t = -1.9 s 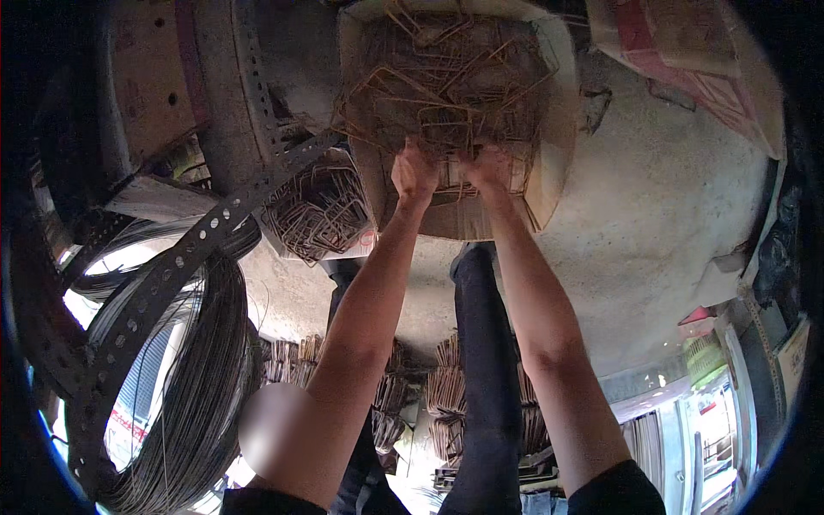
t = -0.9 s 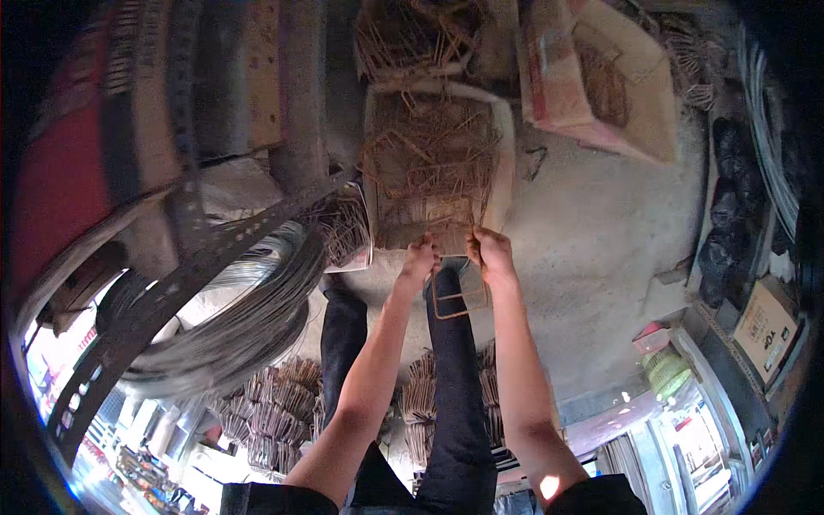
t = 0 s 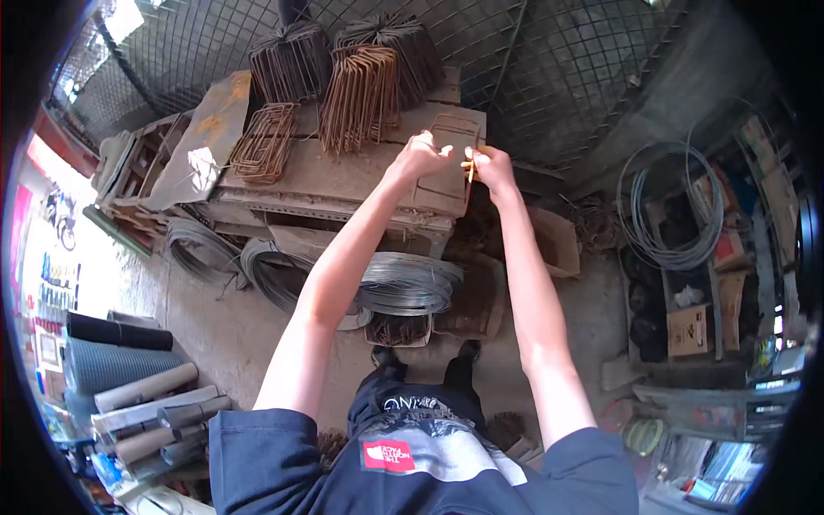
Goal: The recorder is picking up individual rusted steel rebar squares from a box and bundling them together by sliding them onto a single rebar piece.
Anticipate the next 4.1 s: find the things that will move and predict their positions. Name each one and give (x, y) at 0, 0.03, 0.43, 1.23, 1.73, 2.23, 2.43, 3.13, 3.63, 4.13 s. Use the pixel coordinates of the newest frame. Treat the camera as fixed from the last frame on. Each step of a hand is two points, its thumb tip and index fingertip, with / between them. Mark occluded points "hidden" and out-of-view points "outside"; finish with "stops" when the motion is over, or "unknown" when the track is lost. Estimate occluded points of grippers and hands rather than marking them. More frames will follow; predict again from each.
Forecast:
rusty rebar square: (445, 165) (443, 167) (423, 165) stops
rusty rebar square: hidden hidden hidden hidden (455, 295) (444, 299) (445, 298) (478, 295) (532, 255) (494, 161)
left hand: (453, 152)/(430, 142) (448, 153)/(424, 139) (433, 164)/(408, 135) (522, 300)/(518, 297) (455, 322)/(449, 325) (446, 316)/(442, 320) (452, 311)/(446, 314) (460, 296)/(465, 306) (523, 260)/(514, 265) (482, 159)/(469, 155)
right hand: (472, 152)/(470, 153) (464, 152)/(465, 152) (447, 148)/(465, 142) (519, 291)/(514, 296) (475, 318)/(475, 317) (455, 306)/(459, 299) (455, 304)/(457, 299) (489, 297)/(484, 298) (540, 262)/(536, 259) (510, 170)/(507, 169)

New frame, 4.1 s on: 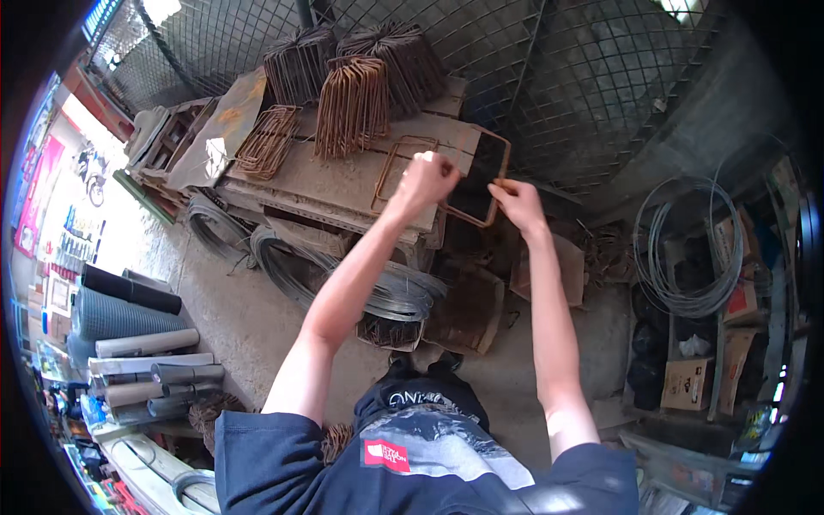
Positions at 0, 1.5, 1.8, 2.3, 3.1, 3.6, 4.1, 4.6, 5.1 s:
rusty rebar square: (474, 176) (370, 171) hidden hidden hidden hidden hidden hidden hidden
small bunch of rusty rebar squares: hidden hidden hidden hidden (469, 325) (474, 339) (473, 337) (461, 333) (454, 337)
left hand: (460, 173)/(450, 169) (504, 303)/(496, 301) (458, 344)/(451, 346) (441, 331)/(436, 329) (429, 314)/(421, 317) (441, 310)/(434, 306) (441, 310)/(436, 310) (450, 321)/(448, 323) (453, 328)/(451, 328)
right hand: (493, 187)/(493, 186) (512, 310)/(511, 320) (486, 350)/(486, 355) (463, 335)/(464, 337) (470, 322)/(471, 323) (479, 333)/(480, 333) (480, 331)/(481, 333) (477, 329)/(478, 331) (456, 331)/(453, 336)

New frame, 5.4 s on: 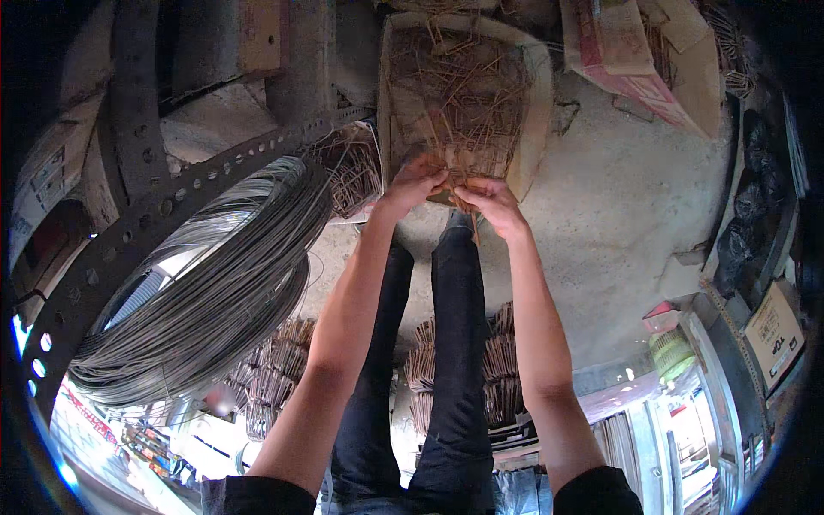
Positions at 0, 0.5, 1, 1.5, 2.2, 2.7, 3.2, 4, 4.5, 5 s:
small bunch of rusty rebar squares: (457, 191) (462, 193) (465, 149) (480, 165) (491, 175) (502, 161) (505, 184) (654, 385) hidden hidden
left hand: (447, 171)/(444, 164) (452, 172)/(446, 149) (457, 157)/(463, 143) (459, 170)/(460, 152) (465, 203)/(469, 200) (465, 167)/(450, 154) (503, 183)/(501, 183) outside/(670, 457) unknown
right hand: (457, 189)/(453, 186) (469, 187)/(467, 182) (464, 169)/(475, 146) (468, 175)/(472, 160) (492, 177)/(492, 168) (513, 171)/(517, 162) (531, 183)/(524, 171) (619, 367)/(646, 324) unknown

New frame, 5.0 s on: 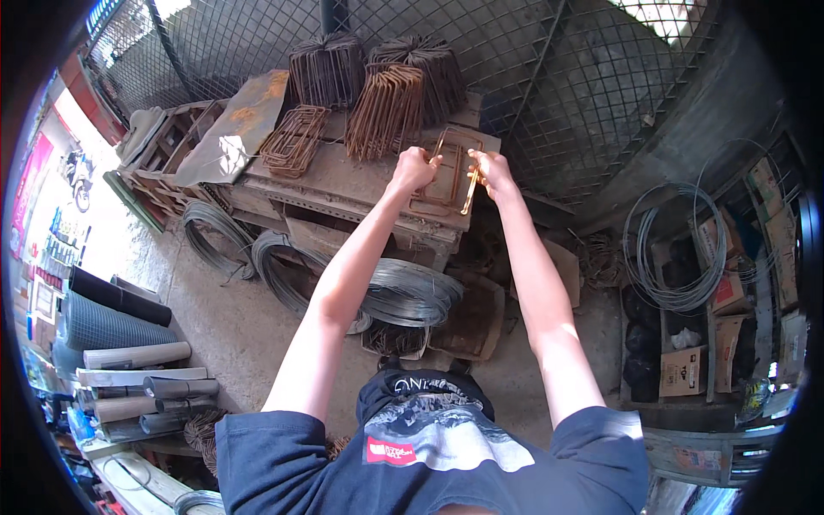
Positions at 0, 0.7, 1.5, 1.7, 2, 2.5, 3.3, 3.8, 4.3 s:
few rusty rebar squares: hidden hidden hidden hidden hidden (438, 326) (513, 301) (543, 278) (522, 264)
left hand: (441, 161)/(429, 168) (446, 174)/(433, 154) (479, 332)/(472, 336) (455, 343)/(448, 347) (446, 349)/(438, 348) (438, 344)/(434, 344) (503, 310)/(500, 314) (547, 276)/(544, 286) (509, 270)/(520, 283)
right hand: (467, 151)/(469, 156) (464, 176)/(474, 164) (500, 353)/(499, 359) (480, 351)/(480, 354) (471, 336)/(474, 336) (477, 317)/(477, 319) (517, 314)/(518, 311) (532, 299)/(534, 292) (545, 266)/(535, 256)

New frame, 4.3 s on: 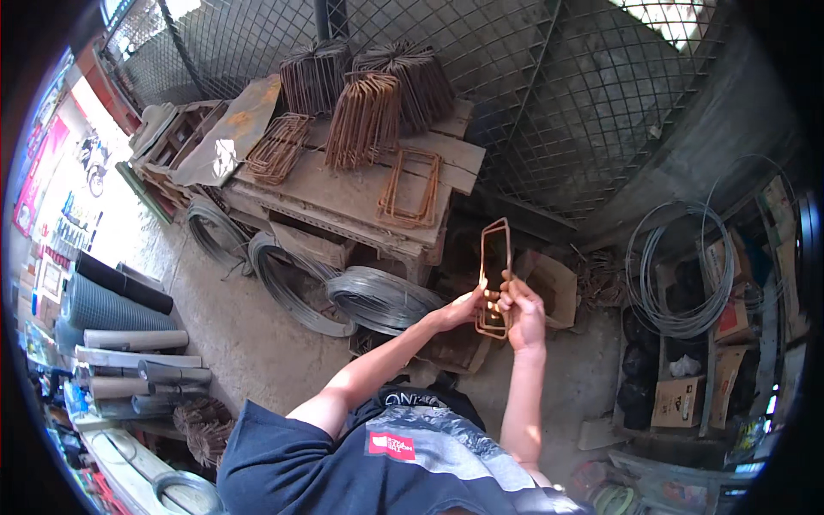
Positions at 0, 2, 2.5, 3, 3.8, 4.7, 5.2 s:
few rusty rebar squares: (494, 279) (400, 179) stops
left hand: (484, 283)/(497, 298) (318, 214)/(316, 213) (290, 206)/(295, 206) (305, 167)/(311, 166) (353, 78)/(351, 86) (355, 71)/(354, 75) (356, 74)/(358, 79)
right hand: (515, 284)/(507, 273) (394, 212)/(398, 212) (354, 215)/(358, 218) (374, 195)/(379, 196) (397, 93)/(420, 97) (378, 94)/(404, 98) (392, 90)/(399, 111)

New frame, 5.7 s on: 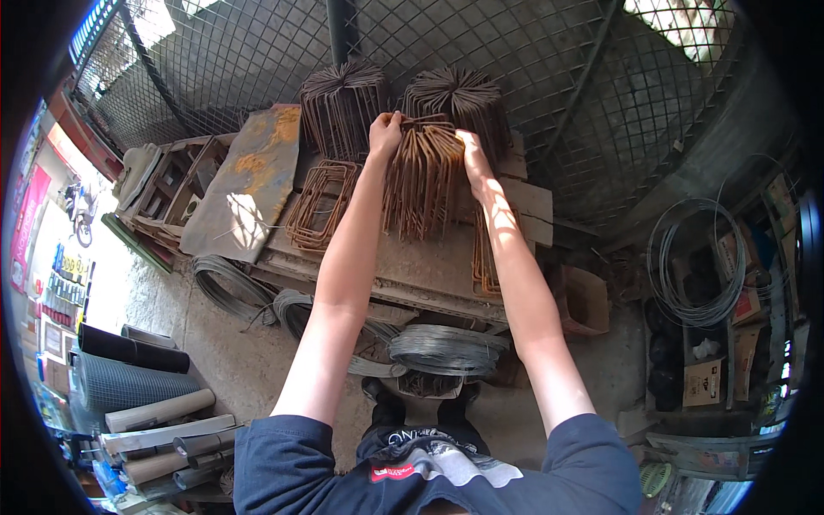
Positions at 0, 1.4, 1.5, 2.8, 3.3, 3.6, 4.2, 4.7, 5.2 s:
large bundle of orange rusted rebar squares: (424, 178) (404, 221) (404, 222) (417, 226) (416, 226) (415, 224) (414, 232) (427, 228) (426, 242)
left hand: (397, 110)/(401, 118) (412, 138)/(422, 147) (415, 140)/(425, 148) (429, 161)/(434, 160) (424, 152)/(430, 152) (398, 146)/(405, 147) (412, 146)/(418, 153) (402, 145)/(406, 152) (386, 157)/(392, 165)
right hand: (458, 133)/(461, 131) (446, 193)/(448, 205) (448, 190)/(451, 199) (446, 164)/(441, 164) (460, 162)/(457, 160) (475, 171)/(470, 168) (477, 165)/(466, 174) (478, 160)/(467, 170) (472, 188)/(461, 199)

